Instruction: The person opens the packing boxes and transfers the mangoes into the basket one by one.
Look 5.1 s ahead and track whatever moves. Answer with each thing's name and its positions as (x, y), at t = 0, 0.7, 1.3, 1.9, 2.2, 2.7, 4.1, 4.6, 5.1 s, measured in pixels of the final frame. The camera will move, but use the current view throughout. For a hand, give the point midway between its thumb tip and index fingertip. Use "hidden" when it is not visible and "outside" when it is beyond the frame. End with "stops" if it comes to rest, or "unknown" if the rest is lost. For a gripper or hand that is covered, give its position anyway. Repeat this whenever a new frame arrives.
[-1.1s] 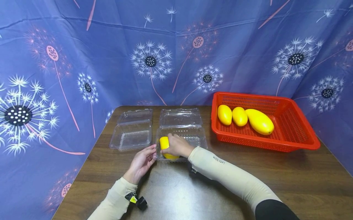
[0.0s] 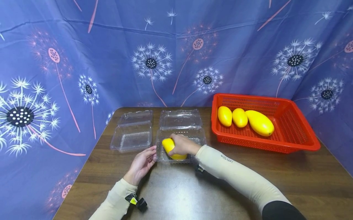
large yellow mango: (174, 150) (178, 145) (182, 140) (187, 132) (191, 126) (198, 117) (220, 110) (226, 111) (231, 117)
right hand: (172, 148) (176, 143) (180, 138) (185, 130) (189, 124) (197, 114) (219, 106) (226, 107) (230, 112)

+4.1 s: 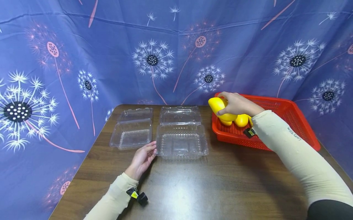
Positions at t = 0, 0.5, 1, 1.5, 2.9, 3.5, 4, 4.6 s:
large yellow mango: (222, 109) (228, 110) (232, 116) (234, 120) (231, 129) stops
right hand: (221, 105) (228, 106) (232, 112) (233, 116) (231, 127) (231, 127) (232, 125) (232, 121)

